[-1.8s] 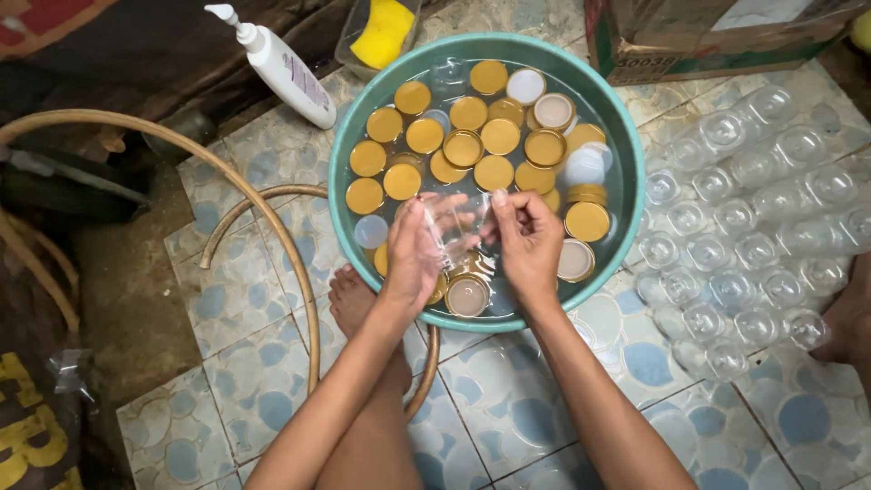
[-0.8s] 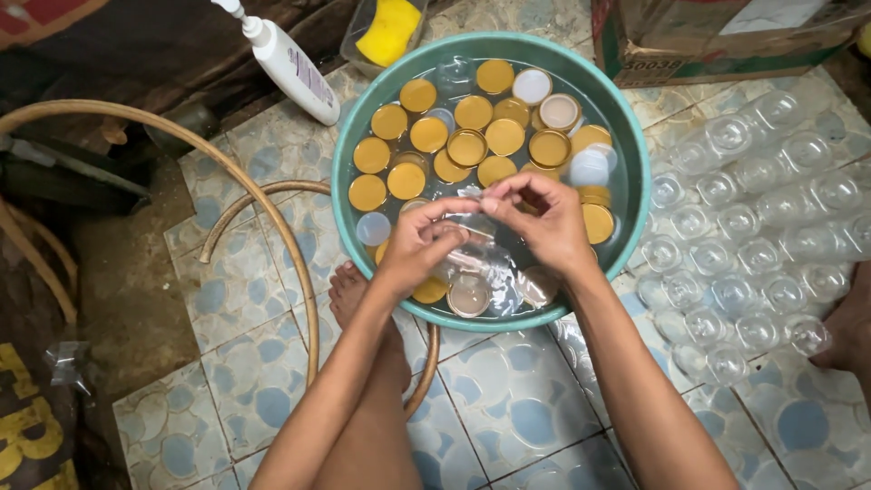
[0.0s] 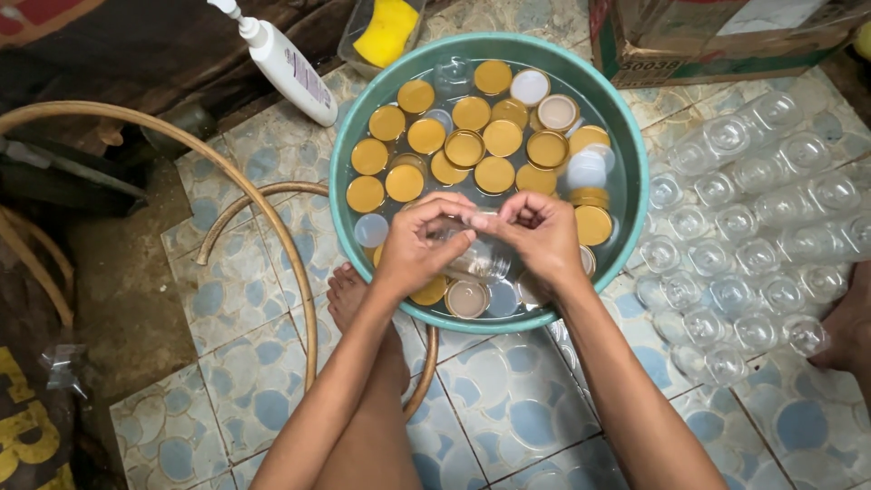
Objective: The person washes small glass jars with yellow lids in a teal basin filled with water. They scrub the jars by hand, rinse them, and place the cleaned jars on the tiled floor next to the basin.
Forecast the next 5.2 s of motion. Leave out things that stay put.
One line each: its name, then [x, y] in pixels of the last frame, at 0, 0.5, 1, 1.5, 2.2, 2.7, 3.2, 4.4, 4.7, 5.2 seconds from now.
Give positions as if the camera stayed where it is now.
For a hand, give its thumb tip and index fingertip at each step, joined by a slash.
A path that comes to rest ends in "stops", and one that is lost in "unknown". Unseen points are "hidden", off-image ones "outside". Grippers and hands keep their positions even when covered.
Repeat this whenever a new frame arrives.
small clear jar: [470, 245] [459, 207] [453, 218] [452, 220] [454, 223] [457, 223] [456, 220] [448, 210] [445, 217] [445, 220]
left hand: [474, 234]/[474, 218] [472, 204]/[447, 176] [458, 183]/[444, 178] [435, 191]/[439, 187] [434, 190]/[450, 188] [425, 190]/[453, 197] [417, 183]/[450, 189] [443, 194]/[442, 171] [460, 198]/[445, 177] [449, 198]/[444, 188]
right hand: [473, 223]/[494, 220] [469, 198]/[474, 196] [473, 201]/[471, 229] [481, 203]/[472, 220] [490, 201]/[478, 217] [495, 202]/[485, 216] [502, 195]/[486, 201] [464, 216]/[467, 209] [466, 215]/[469, 228] [474, 209]/[472, 234]

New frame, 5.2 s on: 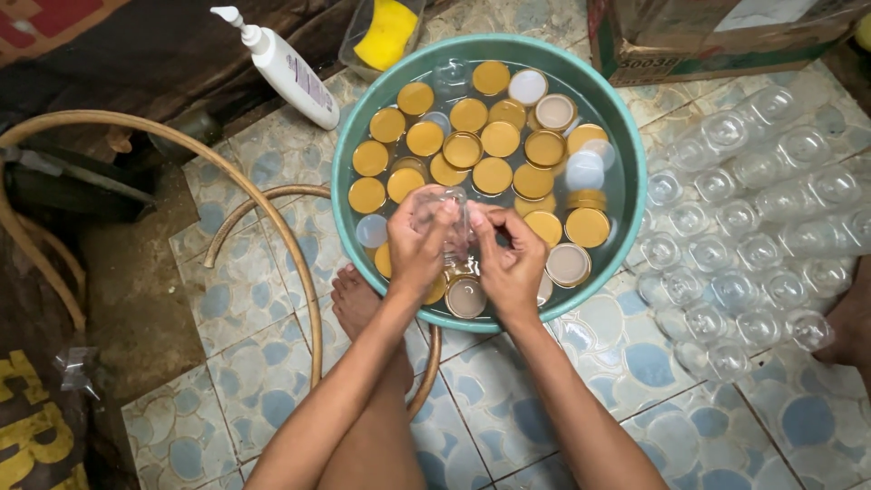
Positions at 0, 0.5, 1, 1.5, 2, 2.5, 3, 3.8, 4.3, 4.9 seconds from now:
small clear jar: [445, 220] [429, 215] [455, 221] [465, 215] [474, 209] [480, 205] [494, 215] [489, 241] [491, 265] [480, 250]
left hand: [448, 198]/[444, 189] [401, 187]/[437, 179] [483, 223]/[474, 195] [342, 201]/[363, 192] [227, 245]/[218, 232] [492, 240]/[484, 194] [497, 218]/[511, 178] [498, 276]/[498, 213] [505, 310]/[497, 265] [479, 274]/[487, 223]
right hand: [473, 209]/[471, 233] [497, 205]/[504, 209] [490, 218]/[509, 178] [448, 260]/[463, 216] [460, 254]/[468, 205] [486, 211]/[502, 207] [472, 219]/[458, 213] [487, 267]/[504, 261] [500, 283]/[506, 272] [481, 267]/[498, 278]

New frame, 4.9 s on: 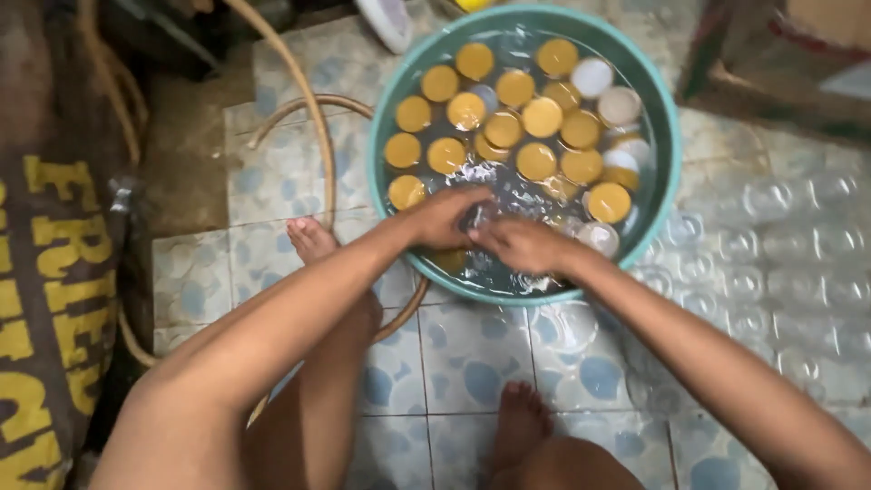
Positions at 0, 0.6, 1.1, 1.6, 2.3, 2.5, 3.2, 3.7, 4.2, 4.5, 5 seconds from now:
small clear jar: [479, 219] [503, 216] [473, 232] [473, 220] [481, 208] [468, 207] [481, 229] [482, 214] [493, 224] [479, 213] [498, 219]
left hand: [471, 240]/[496, 197] [477, 238]/[510, 191] [464, 269]/[492, 234] [467, 264]/[484, 215] [492, 235]/[500, 191] [471, 236]/[495, 202] [464, 269]/[488, 216] [485, 263]/[517, 217] [480, 254]/[512, 206] [476, 247]/[502, 197] [474, 182]/[485, 189]
right hand: [470, 235]/[484, 250] [482, 201]/[490, 210] [462, 245]/[479, 258] [473, 229]/[470, 234] [495, 191]/[487, 216] [477, 191]/[467, 225] [466, 246]/[476, 246] [483, 225]/[479, 224] [516, 188]/[500, 211] [481, 235]/[487, 248] [471, 234]/[495, 252]

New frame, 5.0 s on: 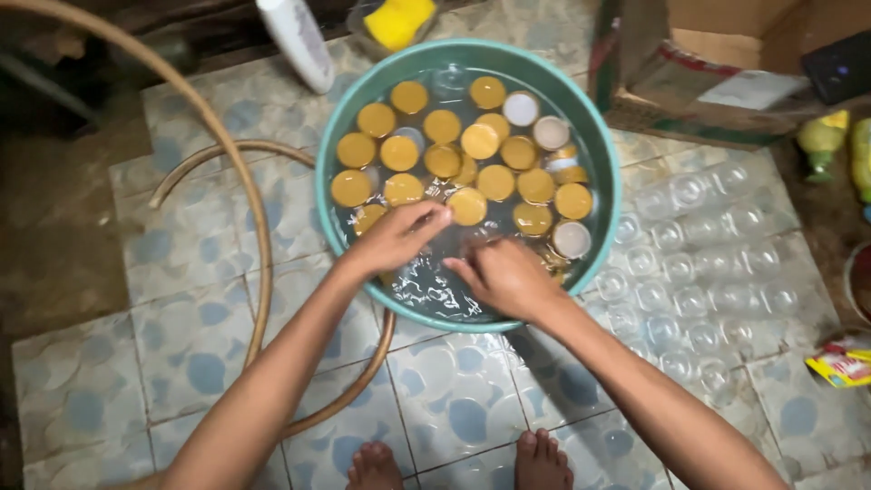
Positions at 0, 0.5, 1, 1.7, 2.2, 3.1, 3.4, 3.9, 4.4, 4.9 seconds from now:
small clear jar: [471, 246] [468, 238] [468, 230] [478, 234] [461, 206] [500, 226] [488, 224] [502, 223] [516, 206] [510, 221]
left hand: [450, 211]/[455, 218] [447, 220]/[464, 210] [433, 209]/[462, 214] [447, 206]/[472, 201] [489, 222]/[465, 166] [502, 246]/[458, 146] [435, 194]/[427, 119] [421, 185]/[374, 125] [382, 179]/[378, 158] [378, 174]/[379, 162]
right hand: [448, 266]/[472, 281] [483, 207]/[469, 239] [480, 221]/[479, 252] [503, 196]/[471, 218] [478, 244]/[496, 222] [471, 248]/[517, 190] [456, 260]/[499, 183] [476, 258]/[514, 188] [490, 236]/[526, 175] [493, 255]/[518, 193]

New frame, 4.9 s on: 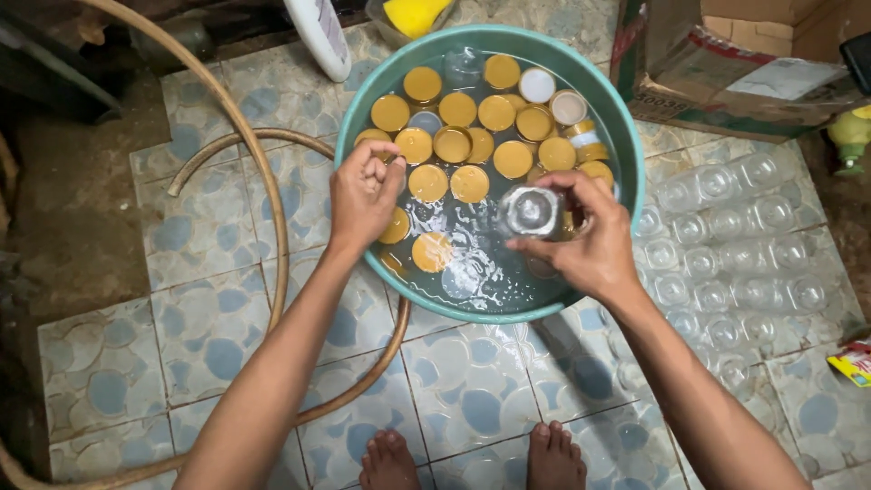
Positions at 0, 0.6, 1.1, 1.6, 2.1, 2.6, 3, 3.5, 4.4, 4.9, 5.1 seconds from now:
small clear jar: [531, 212] [775, 235] [746, 233] [729, 232] [732, 237] [724, 250] [824, 339] [776, 372] hidden hidden hidden
left hand: [397, 164]/[399, 151] [395, 175]/[398, 162] [398, 173]/[399, 169] [400, 175]/[402, 173] [393, 182]/[397, 171] [394, 181]/[398, 172] [401, 182]/[403, 176] [390, 182]/[391, 171] [420, 209]/[424, 194] [420, 264]/[398, 256] [425, 265]/[404, 260]
right hand: [513, 246]/[540, 184] [729, 248]/[799, 212] [710, 236]/[769, 218] [696, 235]/[753, 216] [702, 245]/[761, 214] [695, 256]/[739, 225] [776, 342]/[822, 313] [750, 374]/[789, 364] [517, 255]/[508, 238] [498, 259]/[498, 258] [503, 276]/[497, 266]

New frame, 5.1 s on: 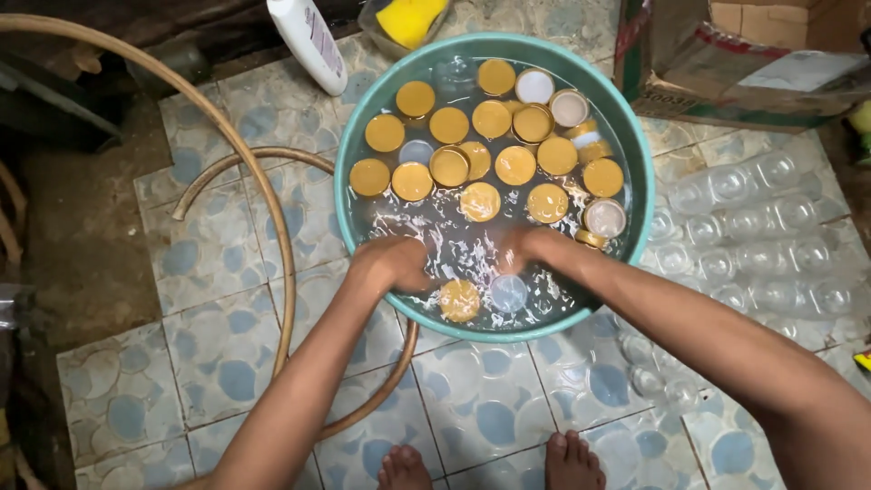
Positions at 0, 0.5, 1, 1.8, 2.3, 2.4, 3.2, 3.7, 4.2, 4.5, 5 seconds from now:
left hand: [437, 286]/[415, 280] [453, 301]/[448, 246] [473, 257]/[467, 203] [485, 270]/[489, 215] [483, 269]/[473, 223] [466, 279]/[467, 216] [475, 284]/[454, 230] [484, 249]/[471, 218] [484, 278]/[464, 215] [487, 261]/[472, 230] [483, 267]/[466, 207]
right hand: [516, 284]/[509, 273] [468, 280]/[455, 233] [477, 260]/[476, 201] [491, 218]/[480, 232] [497, 236]/[488, 251] [487, 232]/[479, 248] [492, 251]/[487, 250] [501, 232]/[487, 247] [490, 240]/[477, 244] [495, 237]/[489, 249] [500, 229]/[488, 236]

